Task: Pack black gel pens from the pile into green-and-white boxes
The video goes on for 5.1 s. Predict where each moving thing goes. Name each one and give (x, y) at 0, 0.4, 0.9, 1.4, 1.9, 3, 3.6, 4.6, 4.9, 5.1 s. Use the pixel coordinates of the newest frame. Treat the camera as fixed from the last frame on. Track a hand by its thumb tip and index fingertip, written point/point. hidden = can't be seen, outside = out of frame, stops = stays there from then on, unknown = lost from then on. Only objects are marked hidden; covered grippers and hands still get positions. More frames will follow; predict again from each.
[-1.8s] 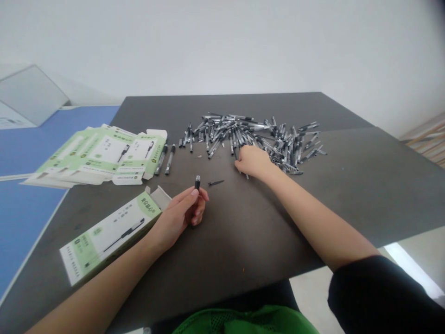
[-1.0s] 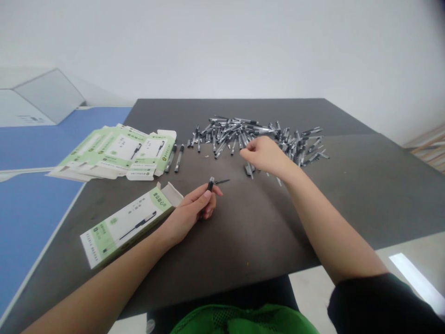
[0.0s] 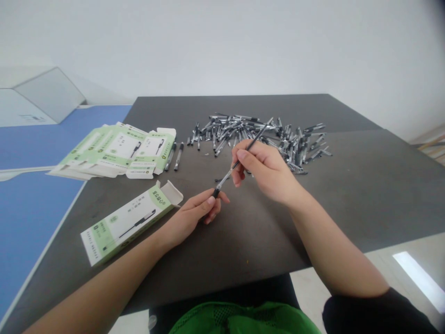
gel pen barrel with black grip: (216, 194) (217, 194) (204, 189) (208, 191) (207, 190) (224, 201) (225, 201) (221, 197) stops
thin ink refill: (246, 152) (232, 166) hidden hidden hidden hidden hidden hidden hidden hidden
left hand: (217, 197)/(227, 203) (217, 198)/(228, 205) (204, 191)/(216, 198) (212, 206)/(218, 205) (210, 203)/(217, 203) (227, 208)/(232, 215) (227, 208)/(231, 216) (221, 198)/(218, 204) (219, 196)/(224, 211) (222, 201)/(219, 205)
right hand: (233, 149)/(236, 165) (224, 166)/(226, 177) (276, 150)/(265, 150) (262, 167)/(257, 166) (269, 168)/(262, 166) (238, 186)/(236, 186) (238, 188)/(237, 190) (227, 188)/(230, 188) stops

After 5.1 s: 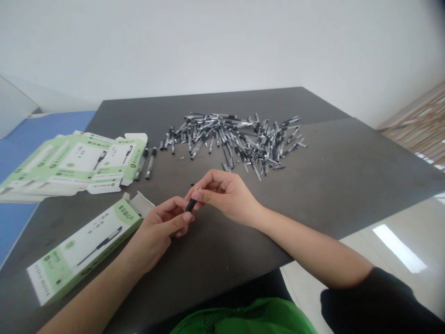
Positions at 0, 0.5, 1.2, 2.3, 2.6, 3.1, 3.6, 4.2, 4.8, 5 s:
gel pen barrel with black grip: (190, 206) (192, 207) (191, 202) (183, 191) (189, 196) (188, 195) (187, 198) (183, 197) (199, 205) (200, 208)
silver cone pen tip: hidden hidden hidden (189, 177) (197, 183) (196, 182) (195, 185) (191, 184) hidden hidden
clear pen cap with black clip: hidden hidden hidden hidden hidden hidden (279, 166) (280, 169) (219, 183) (218, 187)
left hand: (193, 209)/(192, 213) (187, 204)/(196, 210) (186, 202)/(191, 219) (178, 201)/(184, 209) (185, 205)/(189, 213) (185, 204)/(189, 213) (183, 207)/(186, 215) (179, 206)/(182, 215) (191, 213)/(197, 224) (193, 214)/(199, 226)
right hand: (190, 196)/(199, 195) (190, 194)/(199, 194) (193, 186)/(203, 188) (273, 157)/(266, 153) (266, 169)/(267, 172) (267, 177)/(267, 176) (294, 162)/(285, 159) (281, 171)/(277, 170) (221, 181)/(220, 177) (220, 184)/(223, 182)

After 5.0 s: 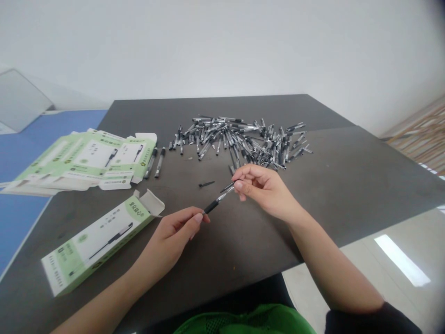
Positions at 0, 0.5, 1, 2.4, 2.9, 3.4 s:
gel pen barrel with black grip: (210, 207) (212, 210) (221, 191) hidden hidden hidden
clear pen cap with black clip: (230, 187) (224, 199) (239, 184) hidden hidden hidden
green-and-white pen box: (100, 242) (100, 242) (100, 242) (136, 275) (133, 287) (133, 282)
left hand: (203, 214)/(207, 225) (206, 217)/(210, 224) (170, 210)/(166, 185) (154, 279)/(104, 248) (164, 278)/(117, 246) (170, 278)/(112, 248)
right hand: (232, 185)/(234, 183) (223, 201)/(227, 197) (239, 185)/(240, 184) unknown

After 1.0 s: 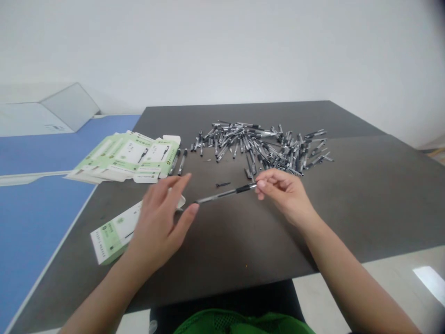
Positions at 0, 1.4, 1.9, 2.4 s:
green-and-white pen box: (124, 232) (162, 255) (160, 264) (160, 260)
left hand: (192, 202)/(189, 181) (175, 261)/(140, 228) (184, 262)/(150, 227) (189, 263)/(147, 228)

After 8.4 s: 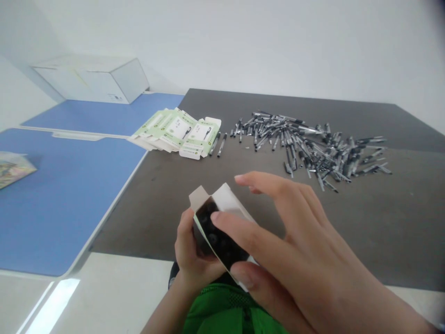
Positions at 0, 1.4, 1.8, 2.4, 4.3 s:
green-and-white pen box: hidden (212, 229) (209, 224) (231, 216) (246, 228)
right hand: (236, 252)/(219, 224) (259, 277)/(239, 248) (273, 284)/(252, 249) (257, 225)/(256, 172) (272, 220)/(250, 214)

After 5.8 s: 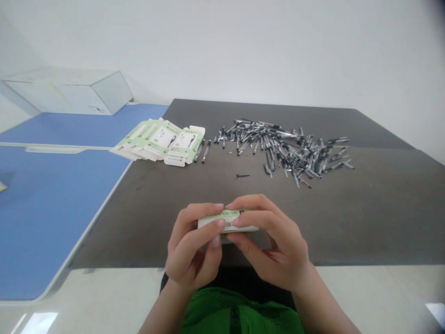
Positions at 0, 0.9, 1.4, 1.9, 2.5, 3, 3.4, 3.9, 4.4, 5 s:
green-and-white pen box: (227, 224) (127, 195) (53, 185) (69, 184) stops
green-and-white pen box: (184, 145) (184, 145) (184, 145) (184, 145) (188, 142) (189, 139) (170, 128) (215, 140) (222, 151) (235, 158)
small black pen clip: (243, 175) hidden hidden hidden (237, 171) (235, 157) (236, 156) hidden hidden hidden
left hand: (215, 232)/(227, 224) (126, 197)/(125, 186) (47, 183)/(50, 185) (65, 173)/(61, 169) (195, 151)/(178, 150) (194, 150)/(175, 134) (173, 138)/(165, 128) (226, 160)/(205, 135) (232, 173)/(213, 144) (224, 181)/(212, 150)
right hand: (234, 239)/(233, 230) (207, 187)/(201, 190) (218, 159)/(212, 162) (241, 170)/(233, 170) (243, 172)/(238, 175) (239, 159)/(234, 160) (242, 155)/(238, 150) (228, 166)/(220, 160) (227, 189)/(221, 192) (262, 146)/(248, 151)

